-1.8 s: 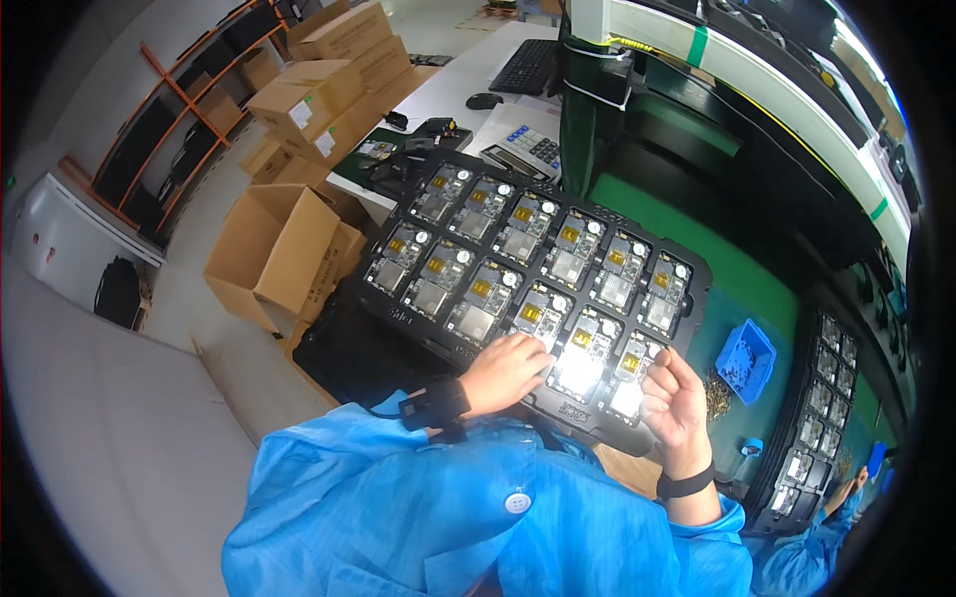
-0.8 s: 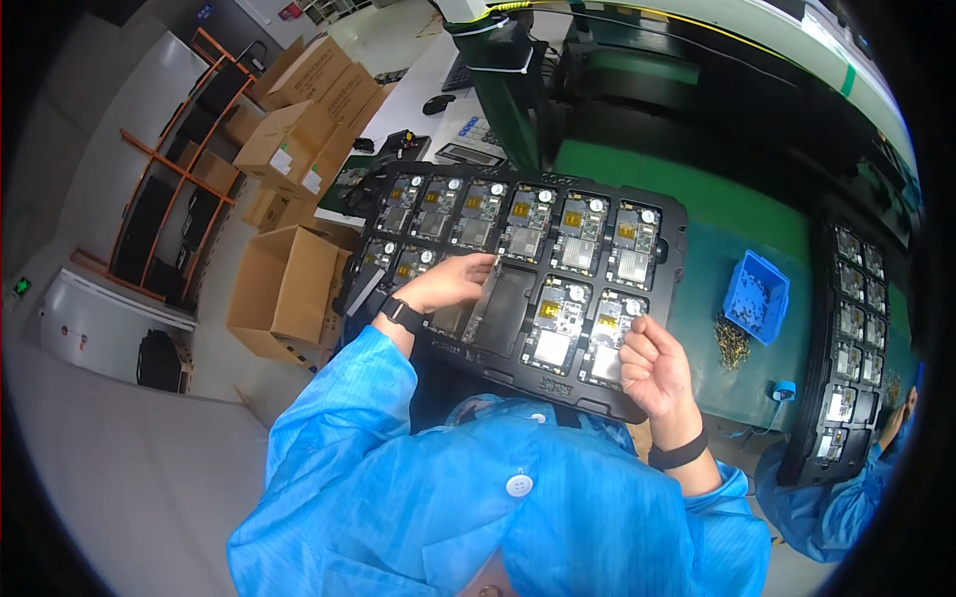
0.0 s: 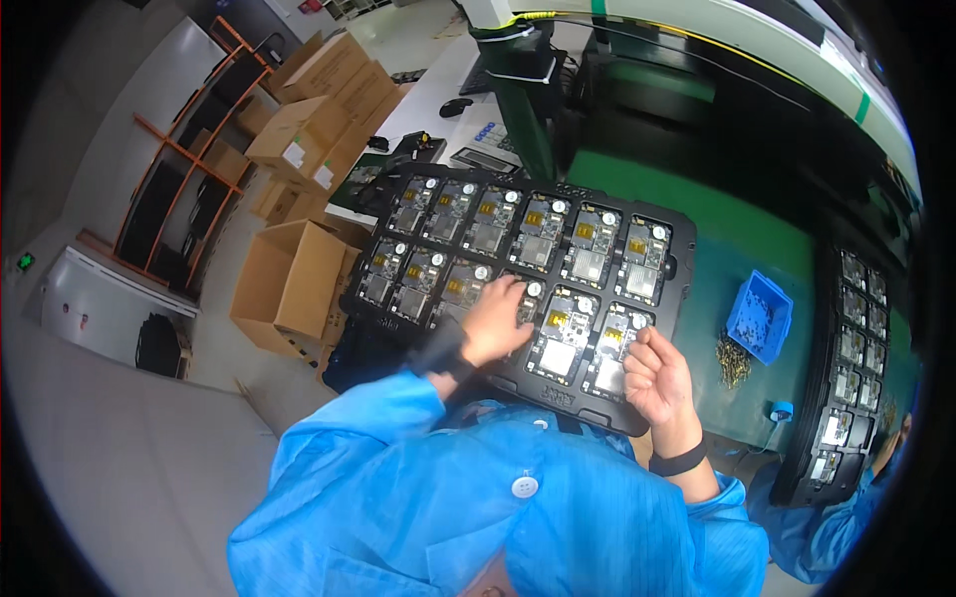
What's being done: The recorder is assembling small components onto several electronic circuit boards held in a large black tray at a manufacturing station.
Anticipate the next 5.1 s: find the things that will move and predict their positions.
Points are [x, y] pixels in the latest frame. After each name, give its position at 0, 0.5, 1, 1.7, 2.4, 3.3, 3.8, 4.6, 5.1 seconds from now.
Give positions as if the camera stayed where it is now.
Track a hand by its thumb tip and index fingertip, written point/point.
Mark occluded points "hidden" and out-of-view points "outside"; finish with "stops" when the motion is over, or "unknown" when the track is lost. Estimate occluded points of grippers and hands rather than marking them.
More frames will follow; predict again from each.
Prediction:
left hand: [525, 321]/[521, 282] [480, 294]/[471, 265] [438, 269]/[436, 244] [440, 261]/[443, 243] [426, 267]/[432, 252] [434, 255]/[436, 248] [437, 266]/[441, 256] [442, 264]/[446, 252] [438, 253]/[441, 245]
right hand: [652, 328]/[649, 339] [643, 333]/[641, 345] [523, 311]/[517, 324] [493, 283]/[485, 292] [440, 270]/[454, 279] [447, 267]/[459, 279] stops

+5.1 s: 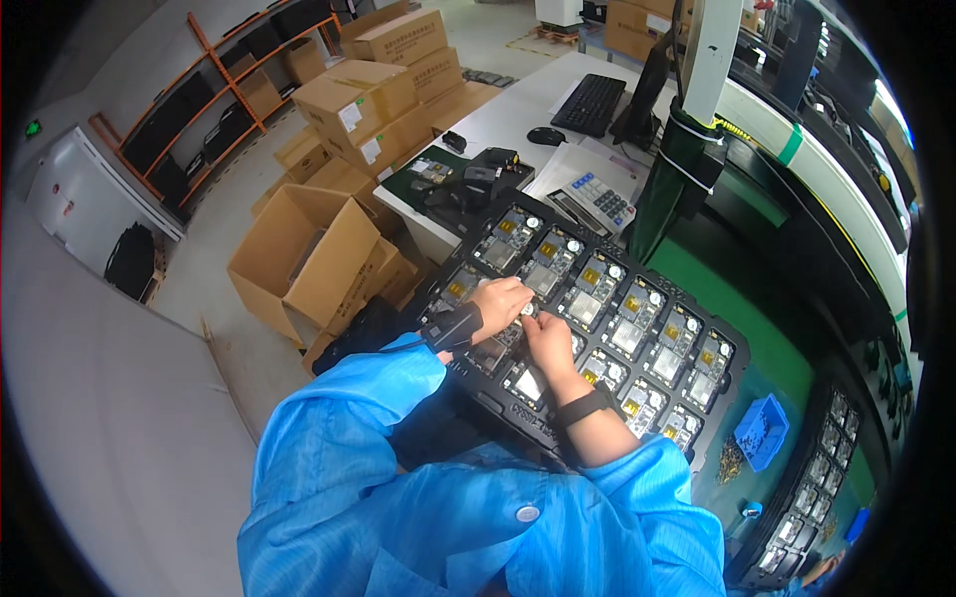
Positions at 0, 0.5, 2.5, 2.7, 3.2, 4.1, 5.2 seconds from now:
left hand: [526, 302]/[531, 296] [526, 356]/[532, 351] [470, 284]/[481, 273] [469, 286]/[481, 274] [470, 284]/[484, 270] [472, 285]/[485, 274] [478, 283]/[486, 273]
right hand: [525, 317]/[533, 329] [544, 324]/[521, 337] [475, 288]/[484, 301] [473, 289]/[483, 299] [478, 288]/[487, 302] stops

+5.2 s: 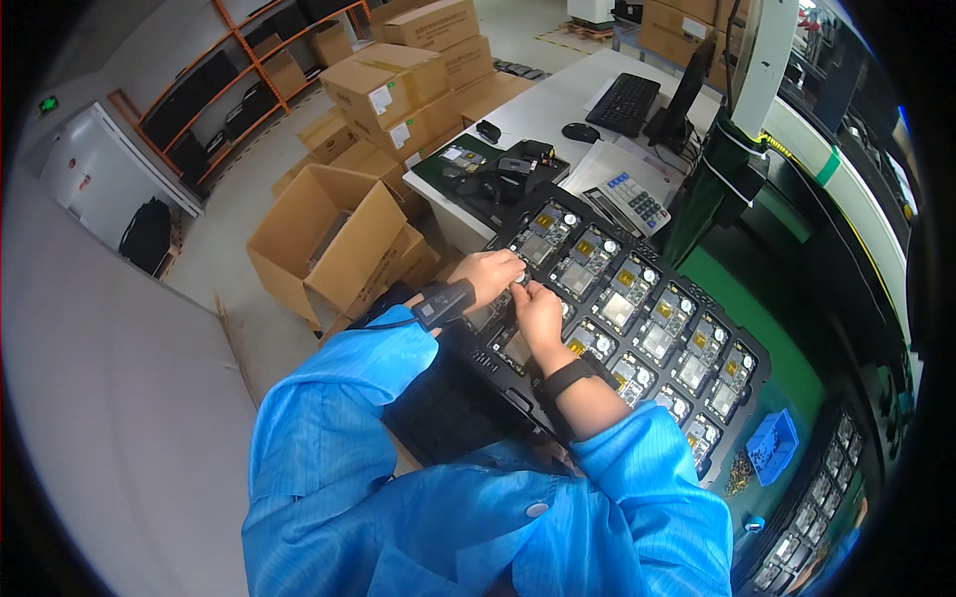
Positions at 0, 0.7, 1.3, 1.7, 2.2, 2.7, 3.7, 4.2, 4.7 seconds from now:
circuit board with silver shield: [630, 381] [630, 381] [630, 381] [630, 381] [630, 381] [630, 381] [630, 381] [630, 381] [608, 384]
left hand: [512, 277]/[521, 268] [513, 286]/[515, 280] [517, 272]/[520, 265] [514, 291]/[518, 286] [554, 384]/[553, 381] [580, 466]/[579, 453] [518, 294]/[526, 265] [516, 304]/[508, 264] [411, 290]/[424, 303]
right hand: [514, 285]/[523, 298] [516, 287]/[522, 294] [516, 286]/[524, 299] [541, 288]/[546, 285] [574, 350]/[555, 370] [596, 426]/[573, 429] [715, 503]/[703, 509] [724, 503]/[714, 507] [702, 492]/[696, 490]

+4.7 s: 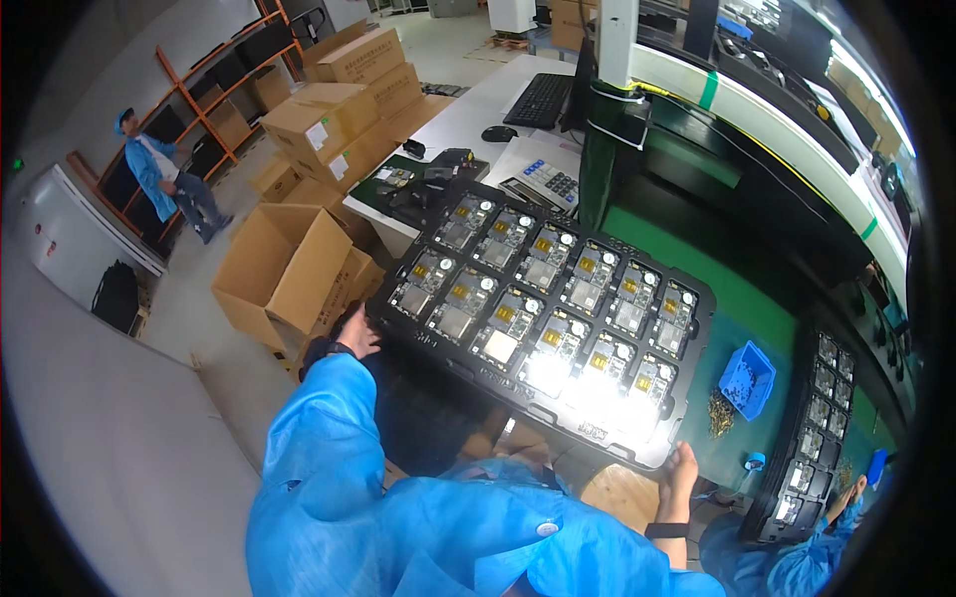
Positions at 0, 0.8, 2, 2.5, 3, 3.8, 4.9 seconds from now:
large black tray of circuit boards: [548, 304] [564, 307] [530, 307] [530, 307] [557, 317] [534, 321] [480, 379]
circuit board with silver shield: [556, 351] [575, 360] [534, 352] [534, 352] [567, 367] [543, 368] [532, 415]
left hand: [363, 299]/[379, 312] [392, 307]/[403, 306] [361, 356]/[381, 359] [341, 360]/[358, 362] [393, 279]/[397, 294] [421, 270]/[437, 271] unknown
right hand: [686, 442]/[678, 441] [694, 428]/[683, 418] [775, 379]/[750, 383] [750, 393]/[747, 382] [681, 464]/[669, 454] [689, 447]/[665, 433] [681, 362]/[659, 365]

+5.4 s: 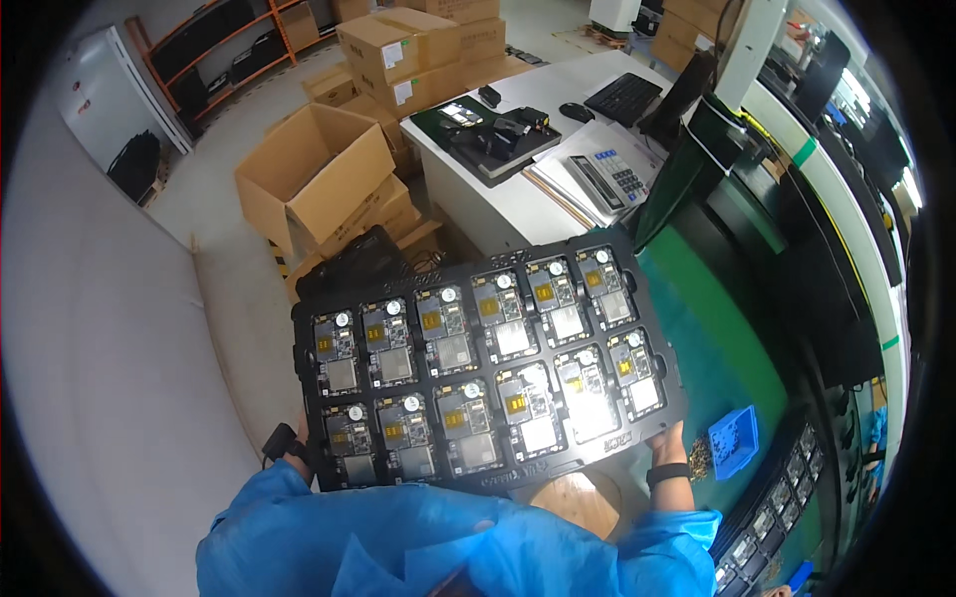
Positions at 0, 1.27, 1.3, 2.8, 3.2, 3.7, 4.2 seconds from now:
large black tray of circuit boards: [485, 372] [513, 401] [515, 405] [592, 455] [596, 451] [602, 445] [606, 439]
circuit board with silver shield: [529, 413] [570, 423] [571, 425] [639, 450] [638, 456] [636, 465] [635, 473]
right hand: [671, 393]/[652, 385] [433, 527]/[422, 514] [433, 528]/[423, 515] [551, 592]/[550, 573] unknown

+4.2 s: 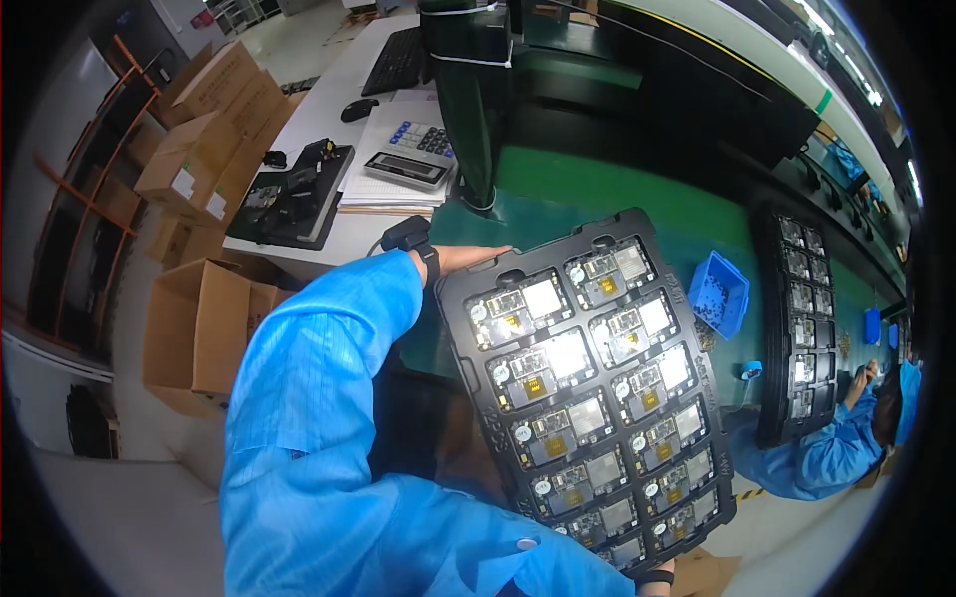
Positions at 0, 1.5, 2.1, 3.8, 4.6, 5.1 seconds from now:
large black tray of circuit boards: [600, 381] [588, 309] [565, 298] [569, 301] [585, 339] [585, 339]
circuit board with silver shield: [653, 384] [569, 254] [542, 245] [551, 250] [576, 291] [576, 291]
left hand: [514, 247]/[512, 246] [383, 332]/[395, 327] [366, 319]/[379, 317] [382, 396]/[393, 361] [444, 430]/[416, 399] [667, 354]/[663, 311]

